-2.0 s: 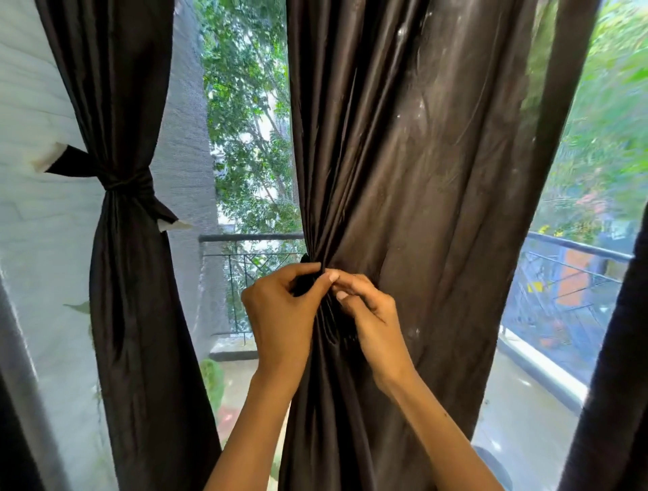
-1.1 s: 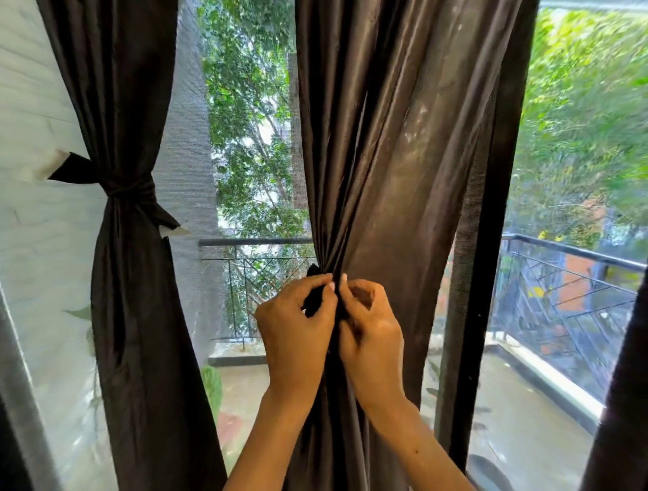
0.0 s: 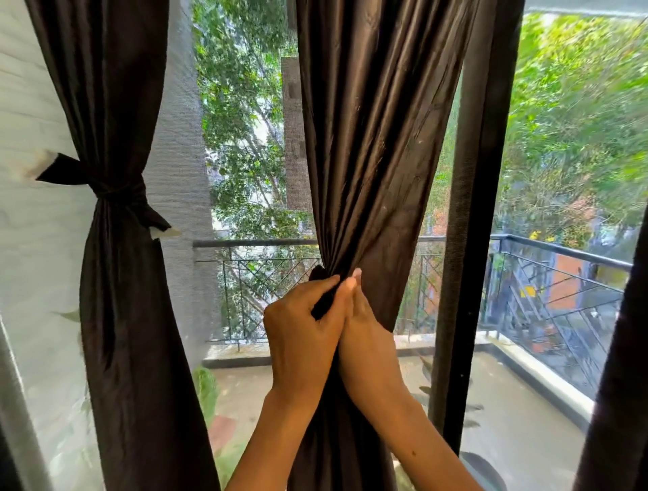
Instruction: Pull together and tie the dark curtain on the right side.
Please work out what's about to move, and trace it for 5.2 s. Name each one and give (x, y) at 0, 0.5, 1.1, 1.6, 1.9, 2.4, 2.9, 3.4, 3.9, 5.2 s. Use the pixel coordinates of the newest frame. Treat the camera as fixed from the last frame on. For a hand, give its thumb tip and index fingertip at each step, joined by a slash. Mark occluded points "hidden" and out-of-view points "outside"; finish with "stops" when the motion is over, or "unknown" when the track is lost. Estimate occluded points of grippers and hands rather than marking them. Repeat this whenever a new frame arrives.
dark brown curtain: (364, 218) (366, 218) (359, 215) (371, 204) (374, 201) (362, 206) (366, 207) (366, 209) (363, 204) (379, 202)
dark tieback with white ends: (319, 275) (320, 285) (319, 268) (333, 284) (372, 277) (394, 275) (354, 259) (360, 261) (373, 243) (368, 263)
left hand: (350, 283)/(341, 272) (337, 284)/(336, 276) (336, 293)/(338, 262) (354, 270)/(352, 265) (358, 267)/(342, 266) (359, 266)/(348, 272) (362, 250)/(356, 268) (352, 251)/(362, 263) (343, 247)/(343, 255) (359, 239)/(361, 238)
right hand: (331, 312)/(348, 263) (371, 278)/(396, 248) (350, 307)/(345, 285) (360, 309)/(348, 288) (378, 302)/(386, 302) (389, 273)/(404, 264) (381, 268)/(369, 249) (364, 288)/(359, 280) (377, 238)/(394, 243) (374, 278)/(362, 267)

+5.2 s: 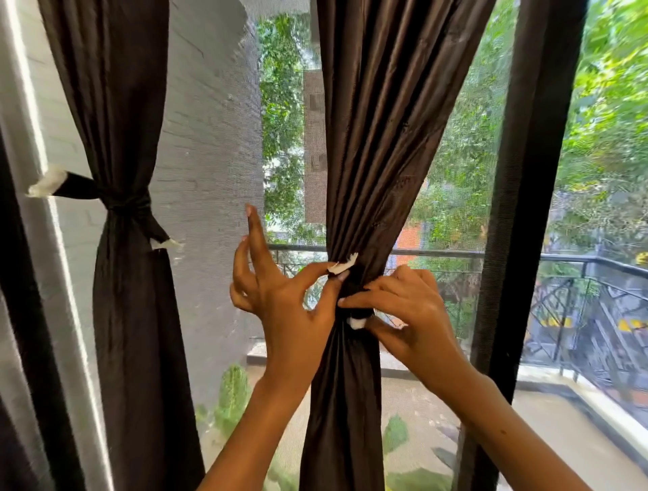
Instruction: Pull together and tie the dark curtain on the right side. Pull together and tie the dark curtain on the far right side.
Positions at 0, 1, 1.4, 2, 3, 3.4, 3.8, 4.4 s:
dark brown curtain: (362, 228) (365, 223) (357, 219) (377, 201) hidden hidden hidden hidden
dark tieback with white ends: (350, 294) (354, 296) (355, 293) (394, 307) hidden hidden hidden hidden
left hand: (340, 267)/(343, 266) (325, 264)/(318, 276) (323, 280)/(316, 280) (404, 300)/(411, 277) unknown
right hand: (359, 311)/(342, 298) (376, 326)/(371, 329) (375, 318)/(375, 320) (453, 318)/(452, 326) unknown

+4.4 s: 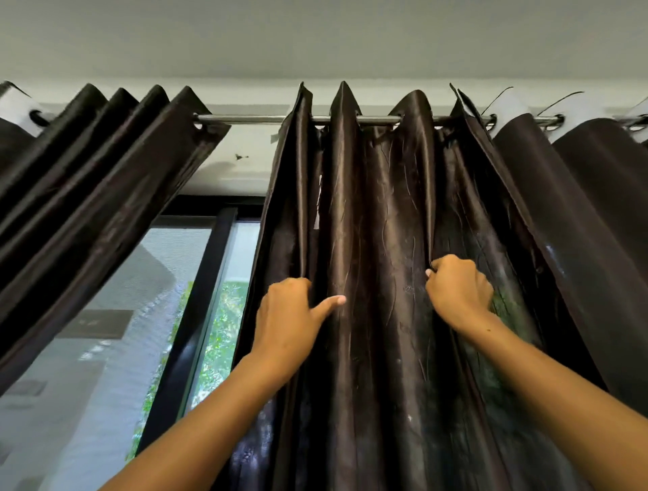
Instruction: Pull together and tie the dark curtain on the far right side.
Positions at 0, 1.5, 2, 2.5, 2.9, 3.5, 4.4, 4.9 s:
dark brown curtain: (370, 314) (297, 295) (298, 312) outside outside outside outside outside
left hand: (347, 293)/(310, 296) (303, 282)/(287, 275) (292, 306)/(293, 287) outside outside outside outside outside
right hand: (434, 268)/(435, 270) (310, 235)/(318, 231) (308, 283)/(301, 270) outside outside outside outside outside

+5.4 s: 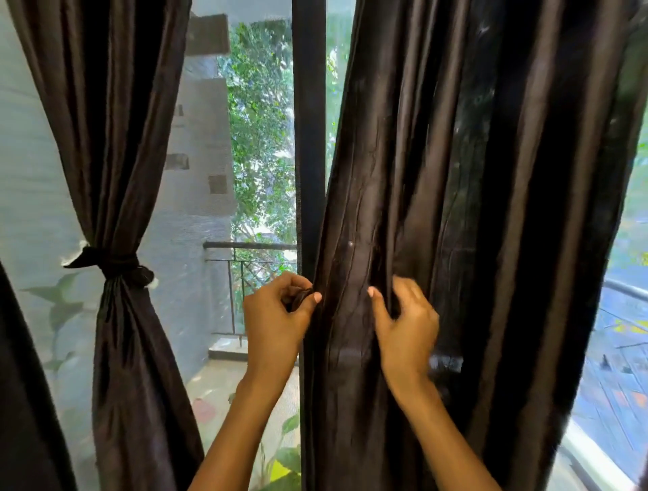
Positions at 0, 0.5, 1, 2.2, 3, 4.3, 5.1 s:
dark brown curtain: (456, 233) (443, 238) (446, 242) (446, 240) (451, 238) (453, 233) (468, 234)
dark tieback with white ends: (298, 299) (314, 302) (319, 310) hidden hidden hidden hidden
left hand: (319, 292)/(314, 288) (339, 289)/(338, 281) (343, 291)/(344, 280) (348, 291)/(354, 285) (366, 295)/(365, 289) (375, 290)/(376, 309) (357, 285)/(359, 307)
right hand: (372, 288)/(383, 275) (339, 329)/(336, 293) (361, 337)/(354, 291) (366, 332)/(358, 274) (385, 329)/(383, 281) (383, 331)/(370, 279) (396, 313)/(401, 296)

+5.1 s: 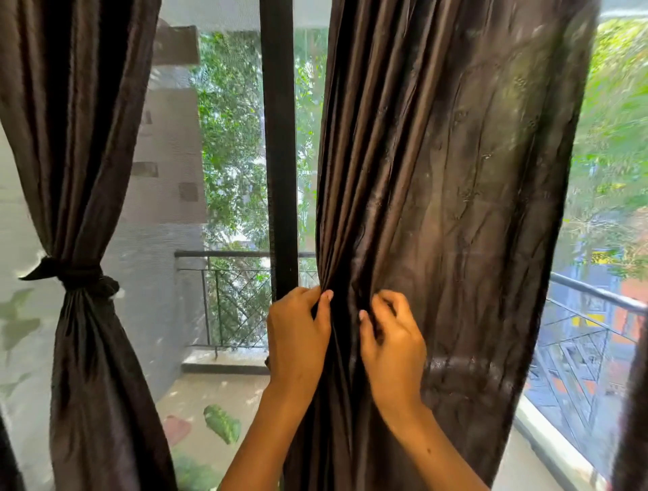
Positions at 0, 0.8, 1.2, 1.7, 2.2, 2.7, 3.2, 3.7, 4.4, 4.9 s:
dark brown curtain: (425, 238) (409, 262) (394, 258) (411, 262) (379, 251) (374, 259) (375, 261) (378, 261) (363, 246) (375, 242)
dark tieback with white ends: hidden hidden hidden hidden hidden hidden hidden hidden (316, 313) (347, 318)
left hand: (326, 289)/(328, 309) (342, 292)/(345, 299) (343, 292)/(344, 298) (349, 291)/(352, 298) (347, 294)/(347, 320) (366, 300)/(363, 306) (352, 303)/(351, 305) (367, 306)/(353, 313) (359, 307)/(357, 296) (370, 302)/(366, 310)
right hand: (364, 314)/(367, 297) (380, 294)/(430, 276) (369, 318)/(370, 296) (370, 318)/(383, 282) (389, 317)/(389, 271) (365, 345)/(357, 296) (360, 333)/(370, 299) (366, 354)/(351, 328) (366, 332)/(370, 300) (379, 325)/(375, 305)

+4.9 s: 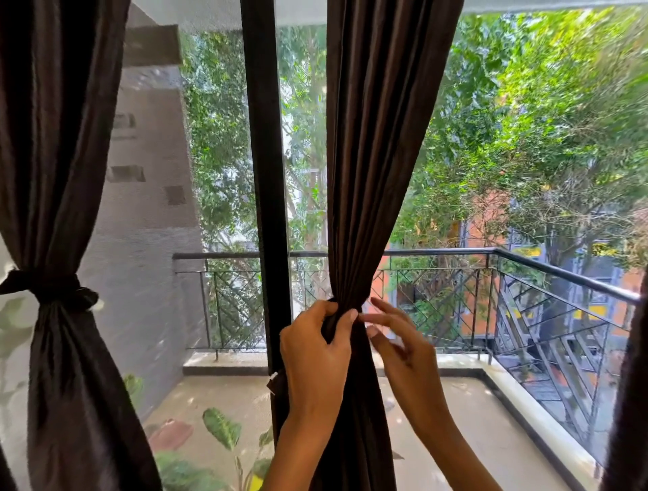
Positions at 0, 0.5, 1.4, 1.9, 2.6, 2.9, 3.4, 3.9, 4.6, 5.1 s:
dark brown curtain: (357, 243) (372, 237) (353, 240) (358, 241) (369, 244) (372, 244) (377, 243) (379, 242) (363, 234) (390, 240)
dark tieback with white ends: (329, 324) (343, 326) (371, 319) (356, 303) (361, 314) (380, 310) (395, 304) (393, 298) (365, 282) (385, 310)
left hand: (354, 306)/(349, 315) (364, 306)/(368, 300) (361, 306)/(345, 314) (361, 302)/(355, 304) (357, 303)/(358, 310) (361, 306)/(367, 304) (377, 303)/(374, 301) (387, 308)/(383, 301) (366, 300)/(376, 296) (373, 302)/(368, 299)
right hand: (364, 329)/(359, 310) (371, 328)/(368, 305) (371, 315)/(383, 297) (360, 293)/(371, 290) (350, 347)/(352, 325) (387, 316)/(380, 302) (394, 306)/(393, 292) (394, 300)/(415, 293) (368, 320)/(362, 288) (380, 321)/(394, 311)

